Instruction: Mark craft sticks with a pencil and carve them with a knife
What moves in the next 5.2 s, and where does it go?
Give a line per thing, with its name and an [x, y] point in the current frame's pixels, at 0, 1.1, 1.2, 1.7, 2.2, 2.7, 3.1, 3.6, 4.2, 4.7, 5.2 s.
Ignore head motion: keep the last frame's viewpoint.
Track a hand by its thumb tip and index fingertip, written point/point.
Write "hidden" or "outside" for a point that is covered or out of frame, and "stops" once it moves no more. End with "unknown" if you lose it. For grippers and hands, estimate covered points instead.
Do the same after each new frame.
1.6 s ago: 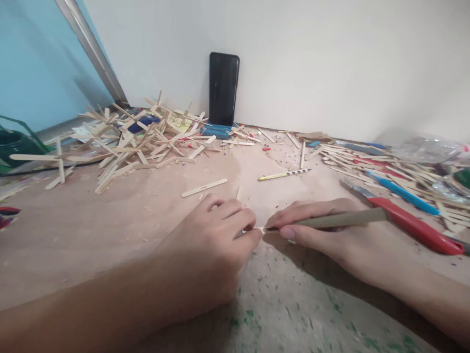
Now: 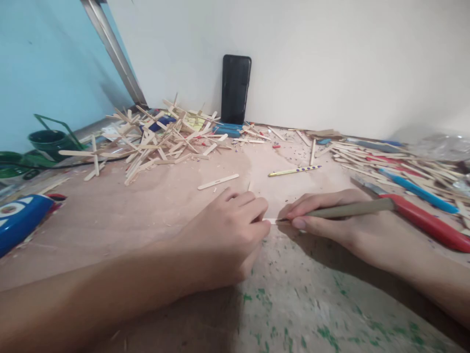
olive-gray craft knife: [333, 212] [333, 211] [333, 211] [339, 213] [340, 224] [333, 214] [329, 207] [330, 210] [332, 211] [337, 212] [336, 210]

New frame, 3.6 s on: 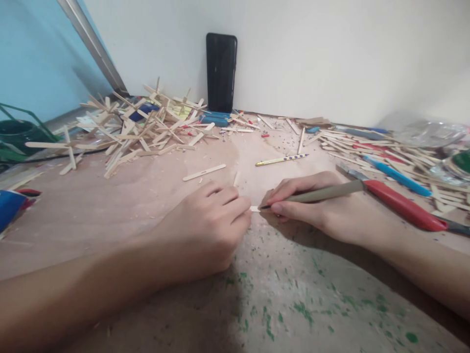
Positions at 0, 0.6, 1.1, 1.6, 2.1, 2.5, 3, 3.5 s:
olive-gray craft knife: [311, 196] [313, 197] [317, 198] [317, 196] [318, 197] [319, 198] [322, 194] [326, 190]
left hand: [238, 222]/[246, 220] [239, 222]/[244, 220] [242, 223]/[248, 219] [243, 222]/[247, 220] [245, 221]/[248, 220] [245, 222]/[248, 219] [244, 222]/[248, 220] [248, 239]/[263, 237]
right hand: [270, 203]/[272, 213] [270, 205]/[273, 215] [274, 204]/[277, 213] [275, 206]/[276, 214] [276, 205]/[278, 215] [276, 205]/[279, 215] [278, 201]/[281, 211] [281, 194]/[279, 205]

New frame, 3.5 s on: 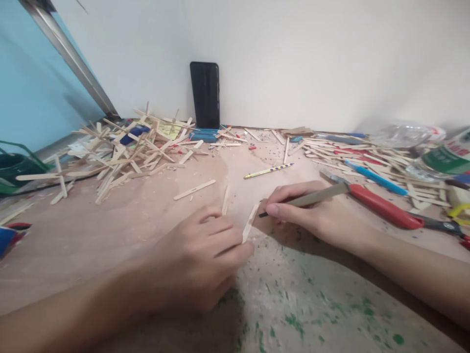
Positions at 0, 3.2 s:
wooden craft stick: [249, 225] [244, 234]
left hand: [236, 254]/[251, 250] [261, 263]/[247, 212]

